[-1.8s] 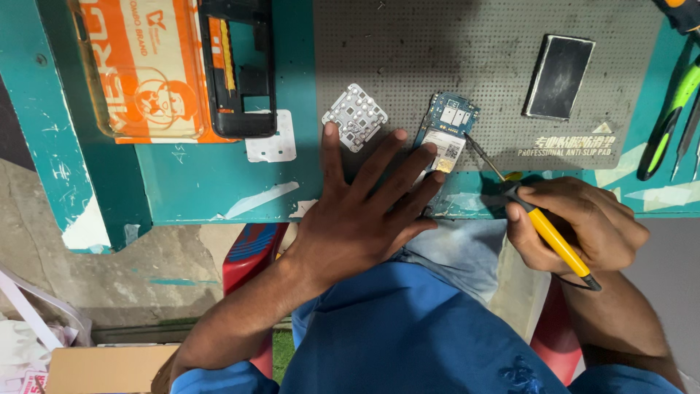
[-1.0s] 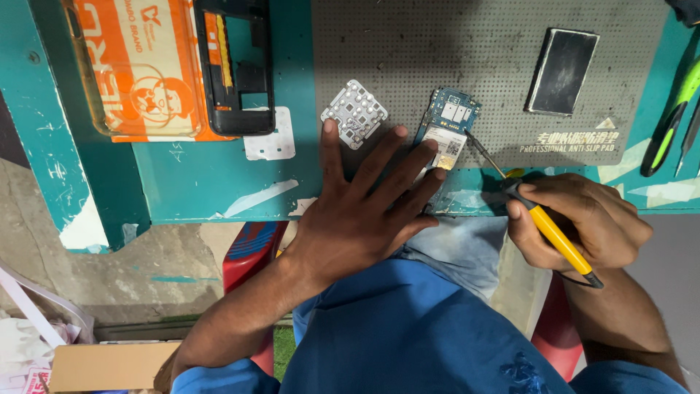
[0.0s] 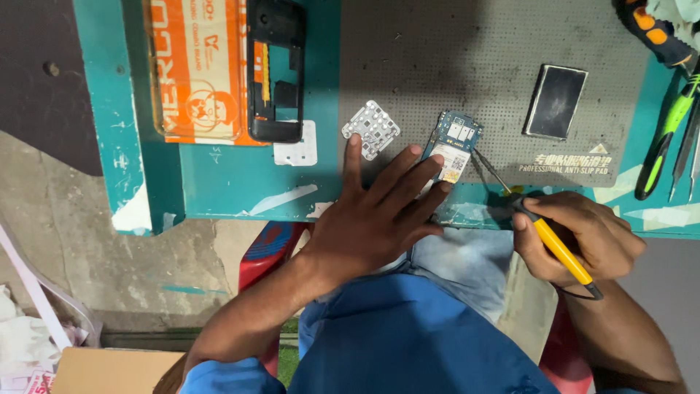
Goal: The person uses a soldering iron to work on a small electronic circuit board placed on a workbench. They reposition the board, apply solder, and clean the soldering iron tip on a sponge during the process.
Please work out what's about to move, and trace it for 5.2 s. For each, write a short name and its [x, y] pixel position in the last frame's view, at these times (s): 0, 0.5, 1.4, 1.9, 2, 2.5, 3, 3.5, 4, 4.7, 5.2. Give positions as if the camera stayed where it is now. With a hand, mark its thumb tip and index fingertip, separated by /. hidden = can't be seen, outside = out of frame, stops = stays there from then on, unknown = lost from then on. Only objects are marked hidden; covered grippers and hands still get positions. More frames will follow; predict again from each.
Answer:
yellow-handled soldering iron: [545, 232] [544, 232] [543, 231] [543, 220] [547, 221] [540, 218] [542, 215] [538, 216] stops
orange Mercury phone case package: [203, 63] [203, 63] [203, 63] [203, 63] [203, 63] [167, 77] [162, 77] [177, 61] [173, 41] [142, 130] [183, 138]
left hand: [437, 239]/[446, 187] [441, 233]/[449, 190] [435, 239]/[440, 204] [183, 167]/[145, 124] [147, 165]/[121, 134] [198, 138]/[190, 110] [140, 110]/[134, 79] [206, 139]/[186, 137] [190, 113]/[184, 99] [148, 221]/[111, 226] [197, 217]/[181, 204]
right hand: [517, 205]/[541, 198] [516, 209]/[535, 200] [518, 205]/[539, 197] [517, 200]/[538, 191] [520, 199]/[540, 189] [517, 200]/[537, 190] [516, 196]/[535, 186] [512, 197]/[533, 184] [513, 199]/[535, 186] [511, 203]/[532, 187] [510, 200]/[529, 186]

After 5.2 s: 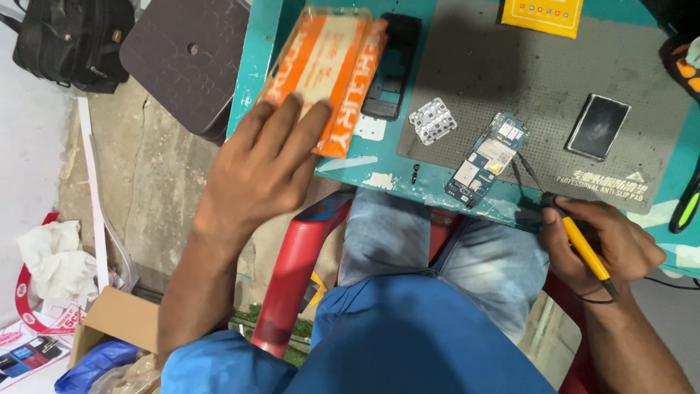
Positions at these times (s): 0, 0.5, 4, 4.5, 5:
yellow-handled soldering iron: [571, 229] [571, 233] [577, 249] [577, 251] [562, 253]
orange Mercury phone case package: [326, 79] [329, 22] [335, 48] stops
left hand: [305, 146]/[300, 132] [323, 97]/[319, 76] unknown
right hand: [549, 210]/[568, 200] [549, 210]/[568, 205] [552, 236]/[586, 226] [551, 237]/[578, 224] [534, 229]/[559, 222]

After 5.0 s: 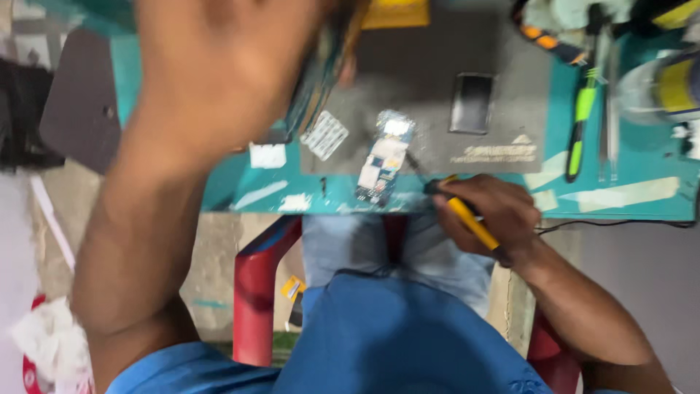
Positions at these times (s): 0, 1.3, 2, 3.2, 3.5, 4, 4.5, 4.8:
yellow-handled soldering iron: [460, 210] [481, 205] [485, 142] [441, 120] [436, 118] stops
L-shaped circuit board with white label: hidden [365, 77] [348, 72] [356, 87] stops
tiny black wired component: hidden [424, 53] [389, 35] [395, 37] [393, 37] [387, 39] stops
right hand: [435, 192]/[449, 182] [457, 180]/[471, 170] [461, 129]/[476, 118] [420, 110]/[430, 90] [418, 113]/[427, 91] [410, 114]/[420, 90] stops

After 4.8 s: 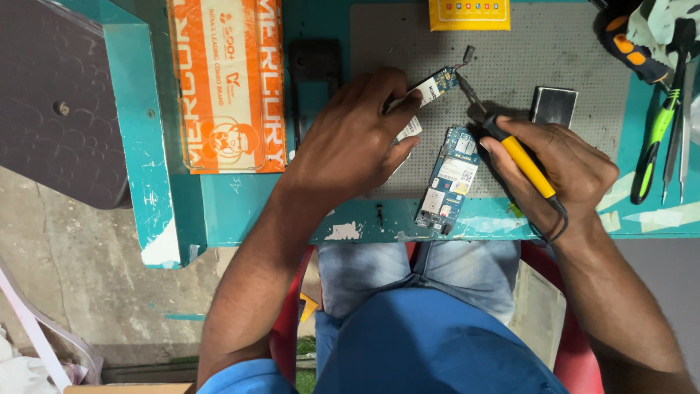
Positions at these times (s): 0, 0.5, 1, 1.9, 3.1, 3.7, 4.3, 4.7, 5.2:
yellow-handled soldering iron: [514, 149] [515, 149] [516, 149] [512, 149] [575, 202] [584, 203] [562, 220] [539, 225] [537, 231]
L-shaped circuit board with white label: [413, 102] [415, 102] [415, 102] [415, 102] [373, 95] [367, 87] stops
left hand: [413, 148]/[417, 99] [414, 147]/[417, 98] [414, 147]/[416, 98] [413, 144]/[416, 99] [455, 37]/[448, 31] [466, 47]/[455, 33] [416, 188]/[432, 182] [428, 187]/[439, 170] [429, 175]/[446, 149]
right hand: [484, 141]/[506, 121] [484, 141]/[507, 120] [484, 140]/[508, 120] [480, 142]/[503, 120] [552, 185]/[568, 175] [560, 184]/[575, 174] [537, 202]/[557, 190] [511, 207]/[533, 199] [508, 215]/[527, 205]

